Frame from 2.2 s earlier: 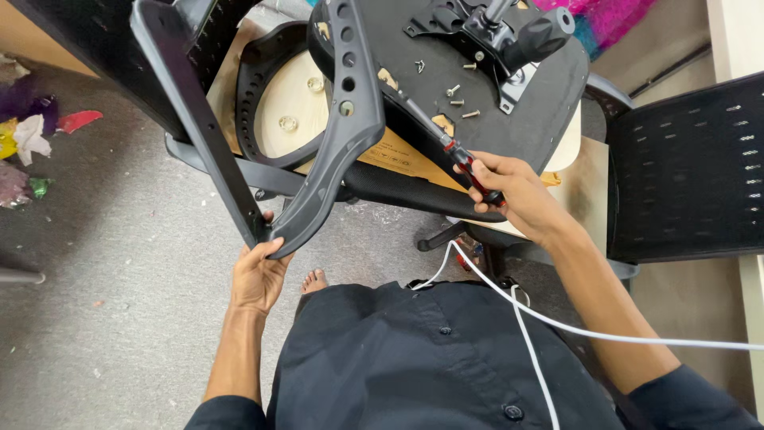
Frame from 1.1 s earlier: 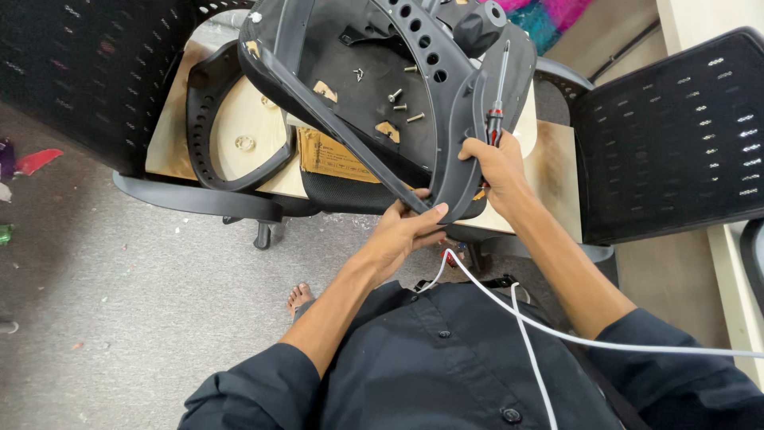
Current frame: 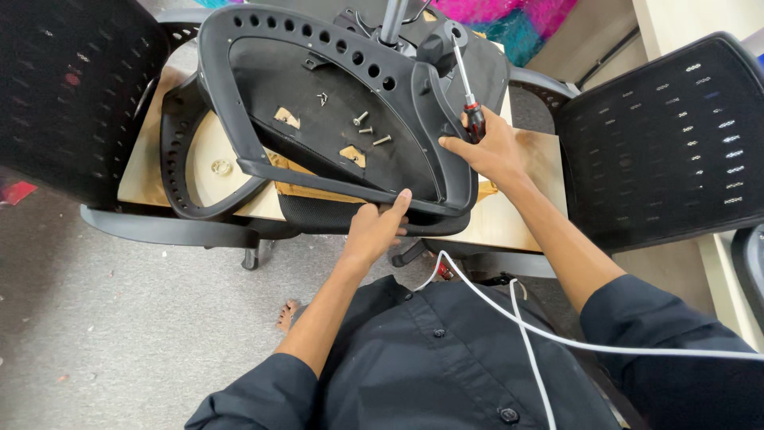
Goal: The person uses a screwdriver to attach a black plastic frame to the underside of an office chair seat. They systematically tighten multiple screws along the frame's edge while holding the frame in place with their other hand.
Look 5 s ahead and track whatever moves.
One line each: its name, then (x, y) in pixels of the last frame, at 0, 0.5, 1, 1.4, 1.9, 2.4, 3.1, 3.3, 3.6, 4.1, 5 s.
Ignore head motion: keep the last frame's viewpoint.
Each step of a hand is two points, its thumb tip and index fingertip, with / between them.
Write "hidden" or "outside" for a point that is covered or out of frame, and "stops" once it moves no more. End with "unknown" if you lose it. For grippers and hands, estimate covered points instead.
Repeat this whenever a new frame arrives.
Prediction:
red and black screwdriver: (470, 104) (475, 103) (471, 172) (471, 174) (489, 175) (582, 185) (508, 157) (477, 161) (473, 165) (474, 168) (500, 187)
left hand: (407, 193)/(403, 210) (409, 182)/(409, 200) (412, 181)/(412, 206) (414, 184)/(412, 207) (412, 181)/(411, 205) (412, 180)/(411, 204) (412, 179)/(404, 214) (409, 180)/(402, 219) (432, 196)/(417, 200) (424, 206)/(426, 190) (425, 205)/(426, 190)
right hand: (445, 145)/(469, 133) (445, 130)/(469, 123) (465, 201)/(473, 185) (466, 194)/(479, 184) (475, 207)/(486, 202) (545, 215)/(562, 212) (485, 183)/(495, 183) (459, 192)/(471, 187) (451, 199)/(468, 190) (454, 203)/(469, 192) (510, 196)/(510, 181)

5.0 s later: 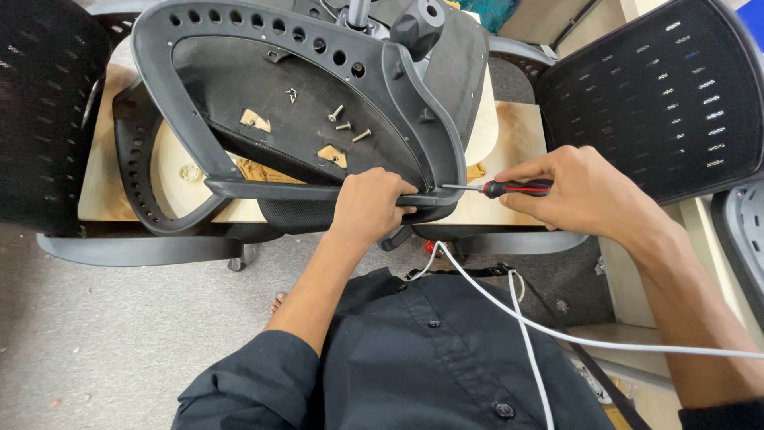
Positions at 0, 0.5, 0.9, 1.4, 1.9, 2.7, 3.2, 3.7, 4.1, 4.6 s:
red and black screwdriver: (492, 189) (483, 190) (480, 193) (479, 194) (476, 194) stops
right hand: (504, 199)/(502, 180) (492, 198)/(491, 184) (489, 202)/(487, 187) (490, 204)/(486, 188) (488, 206)/(476, 188) (488, 198)/(490, 175) (481, 188)/(477, 169) (481, 204)/(466, 176) (485, 195)/(493, 184) (475, 196)/(481, 179)

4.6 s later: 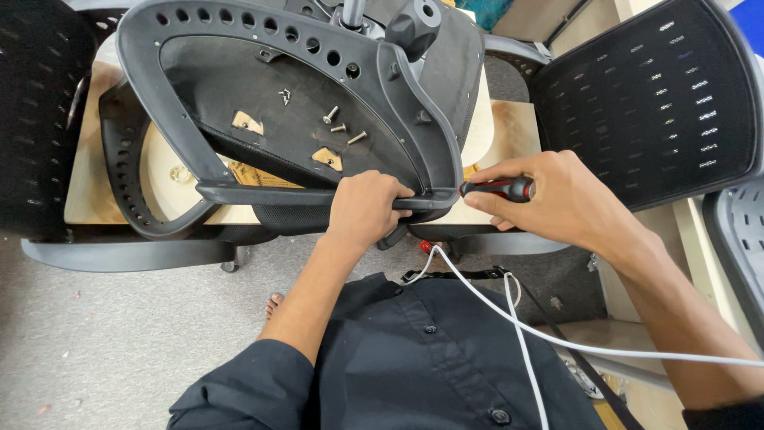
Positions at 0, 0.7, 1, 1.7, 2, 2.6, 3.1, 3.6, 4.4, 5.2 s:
right hand: (471, 198)/(476, 181) (479, 203)/(488, 186) (482, 201)/(487, 183) (488, 197)/(491, 182) (490, 208)/(485, 179) (491, 204)/(486, 177) (495, 206)/(483, 182) (496, 198)/(493, 180) (493, 193)/(491, 173) (492, 192)/(490, 169)

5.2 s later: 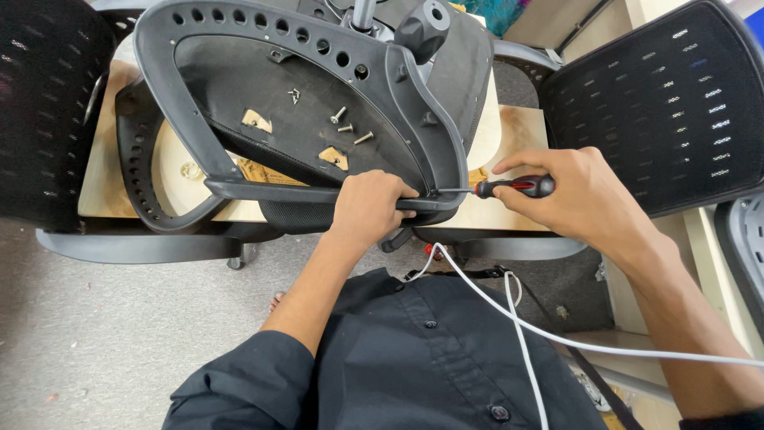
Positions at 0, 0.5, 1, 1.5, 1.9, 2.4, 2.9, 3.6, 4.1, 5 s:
right hand: (500, 194)/(498, 171) (500, 201)/(498, 168) (502, 199)/(501, 176) (498, 180)/(502, 172) (502, 202)/(496, 175) (500, 182)/(506, 170) (498, 199)/(501, 168) (501, 202)/(506, 167) (505, 194)/(515, 166) (524, 179)/(531, 152)

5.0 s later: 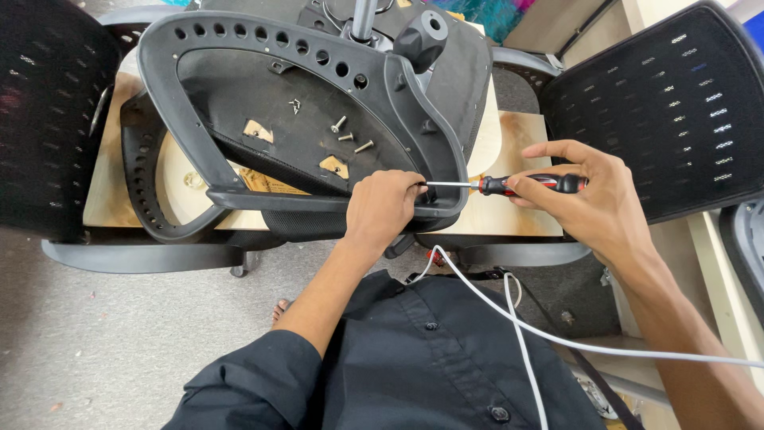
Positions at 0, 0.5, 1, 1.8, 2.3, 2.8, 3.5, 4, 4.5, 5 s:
black plastic armrest frame: (375, 98) (371, 97) (370, 96) (373, 97) (372, 95) (369, 96) (396, 120) (398, 128) stops
red and black screwdriver: (493, 185) (436, 156) (410, 158) (410, 156) (411, 155) (412, 160) (455, 158) (471, 178) (466, 187) (468, 189)
small metal screw: (423, 184) hidden hidden (291, 108) stops
left hand: (422, 184)/(421, 182) (420, 174)/(413, 167) (405, 164)/(392, 174) (292, 117)/(286, 100) (307, 175)/(322, 225) (308, 185)/(316, 190) (306, 198)/(317, 199) (306, 191)/(311, 194) stops
right hand: (519, 183)/(526, 157) (456, 178)/(458, 157) (416, 175)/(422, 155) (417, 174)/(425, 156) (418, 171)/(424, 154) (426, 176)/(433, 155) (477, 178)/(498, 157) (487, 173)/(501, 164) (478, 181)/(487, 172) (481, 184)/(490, 175)

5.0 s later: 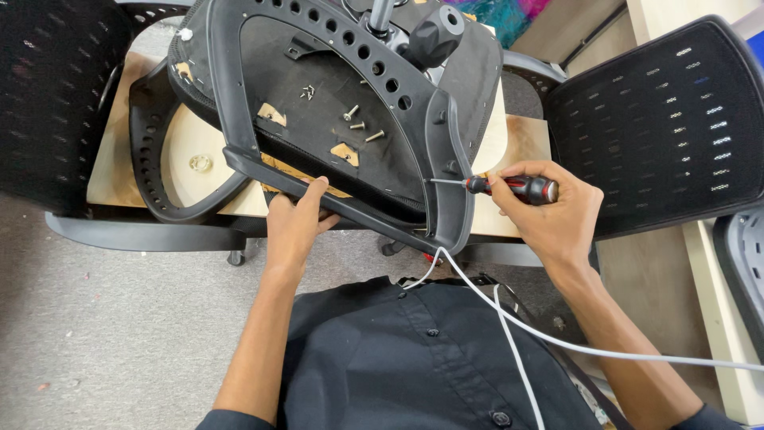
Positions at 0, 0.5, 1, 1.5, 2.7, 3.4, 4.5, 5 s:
red and black screwdriver: (481, 184) (479, 183) (468, 180) (463, 182) (471, 181) stops
left hand: (321, 180)/(325, 187) (354, 204)/(316, 187) stops
right hand: (495, 179)/(504, 171) (490, 192)/(493, 175) (482, 190)/(473, 172) (488, 199)/(467, 185) (478, 171)/(487, 176) (477, 179)/(482, 160) (487, 174)/(488, 165) (481, 198)/(467, 172)

